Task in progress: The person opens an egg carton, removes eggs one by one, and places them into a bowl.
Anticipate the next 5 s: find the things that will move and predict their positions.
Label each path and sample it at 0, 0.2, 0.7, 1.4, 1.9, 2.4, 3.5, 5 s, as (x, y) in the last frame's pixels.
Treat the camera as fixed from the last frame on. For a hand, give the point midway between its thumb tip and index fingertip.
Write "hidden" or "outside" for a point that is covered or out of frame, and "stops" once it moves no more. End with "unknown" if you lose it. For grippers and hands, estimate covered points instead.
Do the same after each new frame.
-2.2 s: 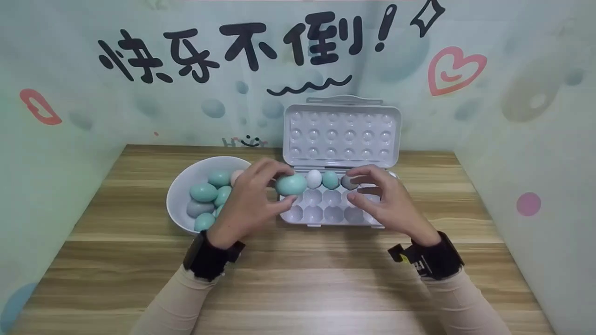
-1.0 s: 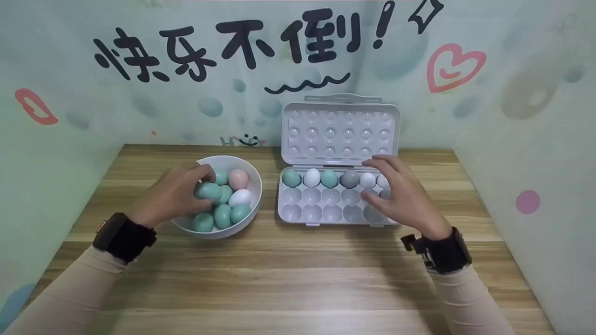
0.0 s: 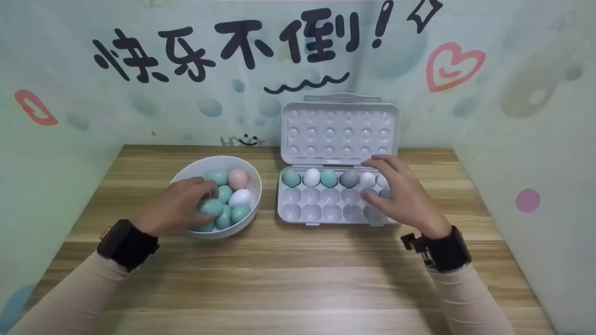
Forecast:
gray egg: hidden hidden (388, 194) (390, 195) (387, 196) (386, 195) (339, 192) (319, 207)
left hand: (212, 202) (212, 202) (234, 193) (304, 194) (317, 199) (317, 199) (317, 191) (320, 200)
right hand: (362, 173) (362, 172) (371, 175) (384, 188) (382, 193) (383, 196) (339, 184) (323, 197)

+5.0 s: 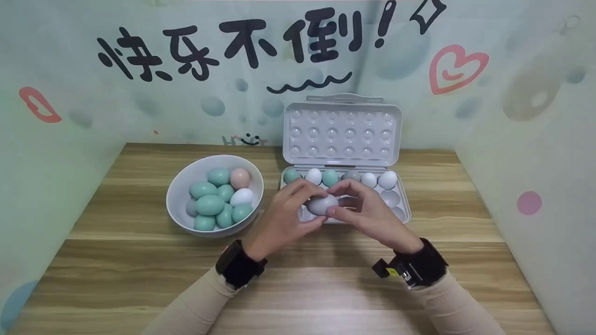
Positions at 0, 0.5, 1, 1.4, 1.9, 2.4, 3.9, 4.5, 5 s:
gray egg: (322, 205) (294, 181) (251, 177) (229, 189) (224, 204) (221, 217) hidden hidden hidden
left hand: (323, 199) (294, 175) (254, 172) (233, 184) (225, 198) (222, 209) (282, 186) stops
right hand: (326, 195) (340, 182) (347, 178) (349, 177) (349, 179) (348, 179) (286, 173) stops

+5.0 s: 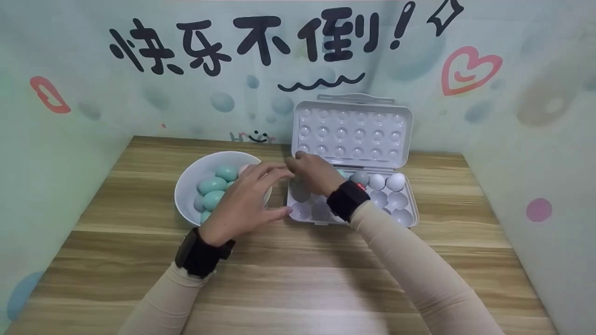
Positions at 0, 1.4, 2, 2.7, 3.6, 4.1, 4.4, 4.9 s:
teal egg: hidden (308, 195) (306, 196) (280, 184) (215, 190) (214, 194) (210, 198) (201, 205)
left hand: (290, 186) (304, 188) (305, 190) (279, 178) (215, 185) (214, 188) (210, 192) (199, 199)
right hand: (295, 167) (308, 185) (308, 185) (327, 171) (334, 169) stops

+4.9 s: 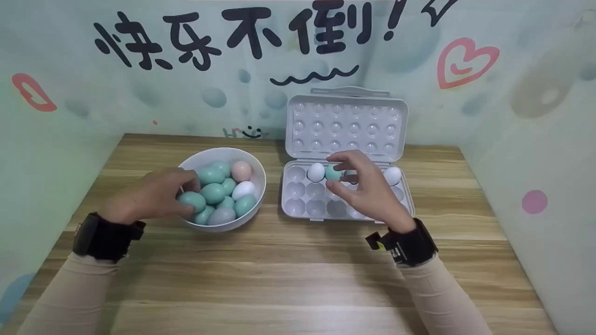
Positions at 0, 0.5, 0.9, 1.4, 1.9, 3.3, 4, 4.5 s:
white egg: (316, 172) (316, 172) (316, 172) (316, 172) (314, 172) (319, 168) (335, 173) (326, 184)
left hand: (191, 197) (190, 196) (213, 182) (264, 176) (295, 184) (290, 175) (294, 174) (302, 182)
right hand: (325, 165) (326, 166) (327, 164) (319, 158) (307, 169) (316, 162) (333, 168) (324, 178)

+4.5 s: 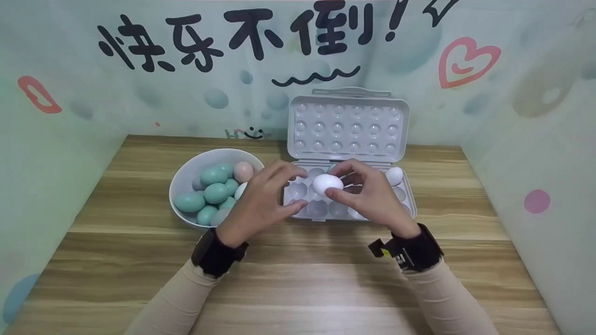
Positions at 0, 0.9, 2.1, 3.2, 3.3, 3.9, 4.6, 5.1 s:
white egg: (328, 184) (314, 197) (255, 162) (234, 180) stops
left hand: (305, 182) (313, 190) (255, 157) (236, 174) (235, 173) (269, 164) (318, 181) (320, 188)
right hand: (326, 179) (314, 188) (337, 167) (338, 168) (338, 167) (344, 162) (329, 166) (330, 172)

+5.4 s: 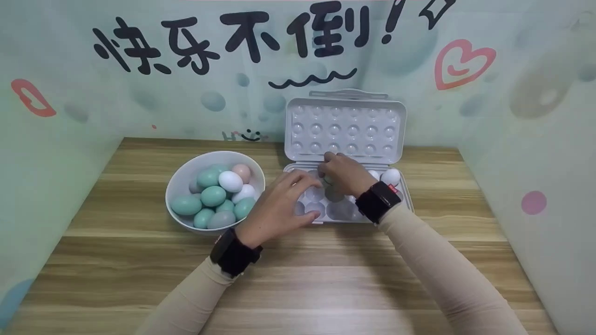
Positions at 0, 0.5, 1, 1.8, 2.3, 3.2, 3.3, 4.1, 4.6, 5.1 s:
teal egg: (329, 179) (330, 178) (336, 172) (338, 181) (327, 189) (321, 193) (321, 193) (281, 173) (255, 180) (238, 197)
left hand: (318, 192) (317, 192) (314, 184) (317, 182) (321, 184) (323, 187) (322, 187) (283, 167) (257, 173) (240, 191)
right hand: (326, 175) (328, 173) (333, 166) (336, 174) (327, 181) (322, 185) (322, 184) (334, 175) (338, 173) (339, 171)

